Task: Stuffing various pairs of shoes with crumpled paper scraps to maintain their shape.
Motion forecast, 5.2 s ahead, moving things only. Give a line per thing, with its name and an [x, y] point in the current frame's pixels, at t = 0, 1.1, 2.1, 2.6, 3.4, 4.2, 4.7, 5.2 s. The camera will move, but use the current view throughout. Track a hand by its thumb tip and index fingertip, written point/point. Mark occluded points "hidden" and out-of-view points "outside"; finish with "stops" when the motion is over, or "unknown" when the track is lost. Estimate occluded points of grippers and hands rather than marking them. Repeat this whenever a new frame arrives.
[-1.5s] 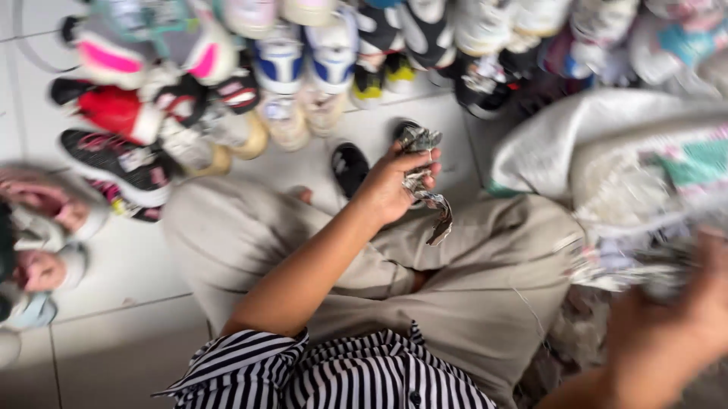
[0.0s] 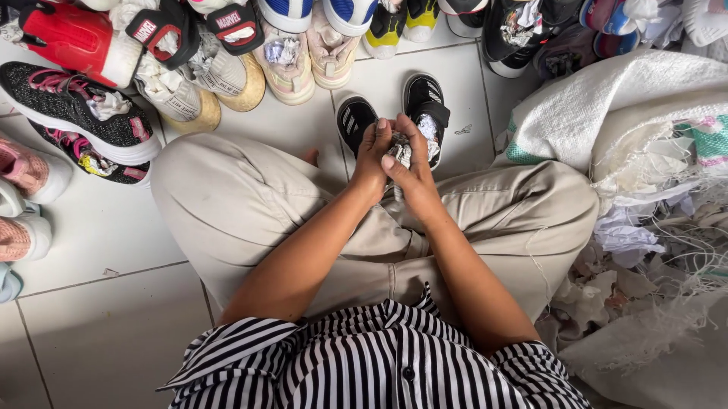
small black sneaker with white stripes: [361, 128] [374, 144] [367, 133] [374, 140] [379, 138] [378, 143] [376, 140] [381, 144]
crumpled gray newspaper wad: [398, 151] [416, 143] [380, 147] [387, 151] [383, 158] [385, 152] [387, 147] [389, 143]
left hand: [385, 120]/[396, 127] [362, 150]/[384, 117] [372, 137]/[379, 118] [361, 144]/[365, 116] [378, 139]/[371, 120] [368, 137]/[367, 123] [374, 134]/[370, 128] [375, 134]/[372, 122]
right hand: [383, 165]/[399, 117] [446, 117]/[422, 124] [390, 156]/[386, 128] [391, 160]/[397, 138] [386, 162]/[394, 146] [390, 155]/[392, 124] [387, 128]/[398, 112] [391, 151]/[393, 128]

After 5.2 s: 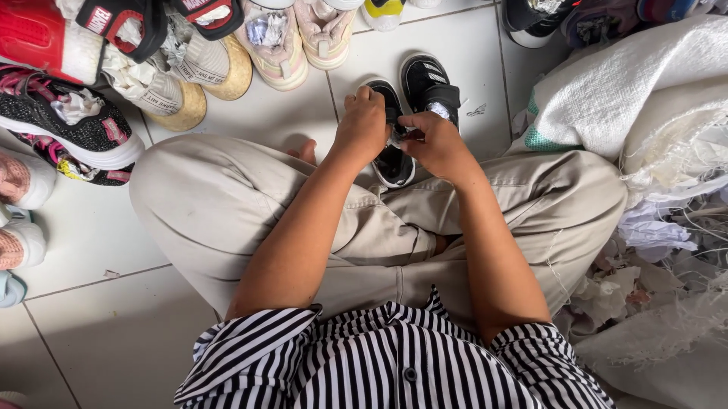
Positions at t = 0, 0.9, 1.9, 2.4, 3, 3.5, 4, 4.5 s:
small black sneaker with white stripes: [388, 133] [380, 119] [386, 119] stops
crumpled gray newspaper wad: [397, 134] hidden [412, 139] [412, 139] [412, 139] [412, 139] [412, 139] hidden
crumpled lavender-white paper wad: [655, 233] [655, 233] [679, 262] [652, 164] [609, 170] [590, 166] [584, 164] [486, 143]
left hand: [382, 123]/[378, 109] [374, 116]/[378, 96] [634, 271]/[712, 231] [655, 194]/[674, 150] [616, 196]/[631, 162] [594, 188]/[614, 159] [593, 187]/[607, 157] [493, 168]/[506, 131]
right hand: [400, 144]/[401, 117] [385, 138]/[392, 113] [681, 259]/[675, 257] outside [716, 254]/outside outside [688, 216]/outside outside

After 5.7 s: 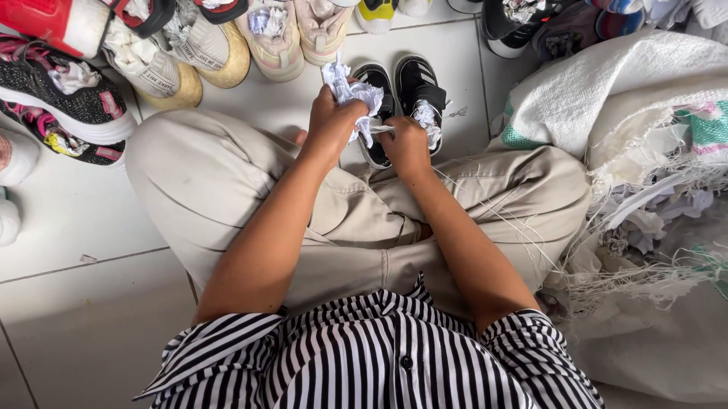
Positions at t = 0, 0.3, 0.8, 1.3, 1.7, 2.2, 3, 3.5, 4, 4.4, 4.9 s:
crumpled lavender-white paper wad: [351, 93] [376, 108] [371, 99] [373, 96] [386, 104] [409, 111] [407, 118] [388, 128] [380, 123] [383, 123] [373, 126]
left hand: [365, 105]/[357, 85] [375, 129]/[364, 106] [376, 120]/[363, 110] [380, 114]/[389, 100] [384, 95]/[391, 96] [360, 102]/[356, 82] [373, 150]/[377, 133] [374, 171]/[371, 161] [360, 169]/[369, 158] [368, 163]/[371, 153] [377, 174]/[381, 159]
right hand: [384, 128]/[387, 122] [383, 137]/[394, 120] [702, 212]/[725, 194] [368, 125]/[391, 79] [393, 107]/[405, 80] [411, 113]/[419, 99] [401, 130]/[416, 117] [386, 137]/[393, 121] [376, 135]/[395, 118] [392, 139]/[389, 126] [384, 133]/[384, 117]

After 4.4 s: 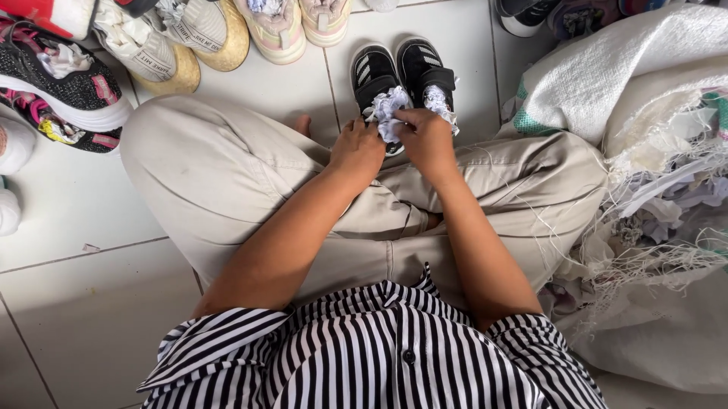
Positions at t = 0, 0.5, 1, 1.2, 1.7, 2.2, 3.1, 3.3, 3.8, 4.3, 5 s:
crumpled lavender-white paper wad: [389, 110] [378, 114] [384, 112] [394, 116] [391, 108] [395, 112] [397, 124] stops
crumpled off-white paper strip: hidden hidden hidden hidden hidden hidden hidden hidden [688, 238] [727, 212] outside
white woven sack of paper scraps: [646, 182] [646, 182] [646, 182] [646, 182] [646, 182] [646, 182] [646, 182] [646, 182] [646, 182] [702, 213] [699, 218]
left hand: [374, 152]/[376, 142] [383, 164]/[387, 148] [375, 138]/[388, 126] [371, 115]/[381, 114] [374, 116]/[391, 102] [376, 109]/[383, 109] [389, 127]/[394, 122] [417, 127]/[432, 105] [647, 225]/[672, 223] [643, 150]/[676, 126] [623, 160]/[637, 151]
right hand: [398, 127]/[395, 114] [390, 121]/[390, 104] [406, 132]/[402, 110] [397, 130]/[412, 109] [386, 146]/[391, 121] [392, 140]/[401, 123] [521, 161]/[512, 139] [669, 221]/[685, 204] [676, 245]/[694, 228] [712, 218]/outside outside

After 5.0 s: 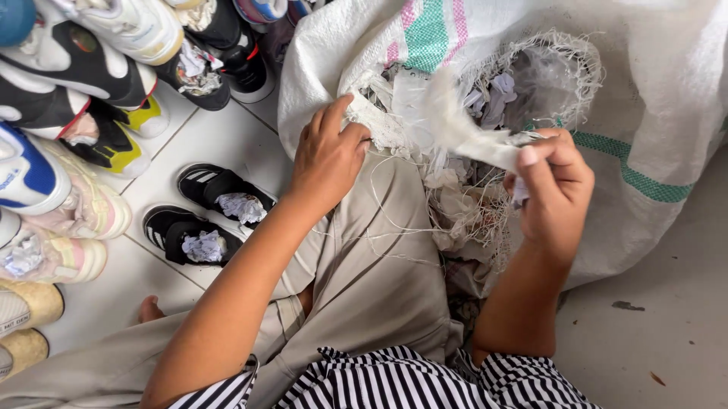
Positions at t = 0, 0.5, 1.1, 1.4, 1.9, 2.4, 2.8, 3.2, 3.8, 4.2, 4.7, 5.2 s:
small black sneaker with white stripes: [193, 240] [193, 240] [193, 240] [193, 240] [185, 237] [188, 232] [199, 226] [191, 228] [200, 221] [197, 223] [194, 222] [198, 213]
crumpled off-white paper strip: [489, 145] [242, 250] [155, 248] [177, 257] [182, 227] [198, 255] [216, 251] [210, 245] hidden hidden hidden hidden
white woven sack of paper scraps: [495, 119] [441, 141] stops
left hand: [363, 147]/[363, 135] [242, 268]/[233, 226] [189, 282]/[136, 239] [170, 255]/[171, 229] [198, 260]/[190, 243] [205, 270]/[191, 248] [209, 259]/[204, 241] [183, 249]/[182, 250] [223, 266]/[212, 238] [215, 266]/[216, 266] [235, 268]/[201, 249] [219, 249]/[208, 243]
right hand: [526, 151]/[519, 167] [246, 239]/[243, 212] [160, 252]/[132, 226] [174, 240]/[169, 255] [176, 216]/[185, 229] [203, 259]/[190, 247] [227, 255]/[223, 244] [240, 252]/[221, 251] [238, 260]/[229, 258] [238, 261]/[217, 245] [247, 252]/[218, 233] [244, 253]/[222, 233]

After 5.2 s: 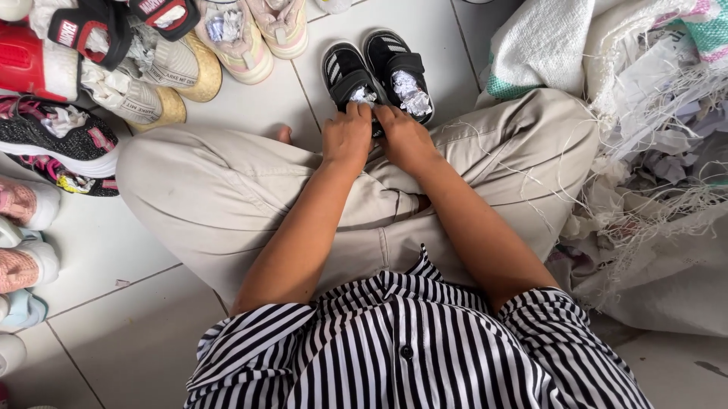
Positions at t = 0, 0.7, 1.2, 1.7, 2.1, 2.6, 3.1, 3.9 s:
small black sneaker with white stripes: [351, 86] [350, 91] [360, 103] [356, 97] stops
bunch of lavender and white paper scraps: hidden hidden hidden hidden [717, 133] outside [437, 90] [363, 105]
white woven sack of paper scraps: [631, 131] [631, 131] [631, 131] [704, 154] [678, 144] [646, 138] stops
left hand: [361, 126]/[360, 115] [359, 135]/[366, 110] [374, 133]/[386, 104] [644, 119]/[670, 109] [637, 66]/[662, 54] [593, 34]/[605, 23] [326, 71]/[347, 59] [357, 103]/[350, 91]
right hand: [381, 142]/[377, 113] [377, 137]/[376, 133] [547, 122]/[560, 87] [698, 128]/outside [702, 140]/[709, 129] outside [474, 94]/[481, 55] [372, 95]/[372, 91]

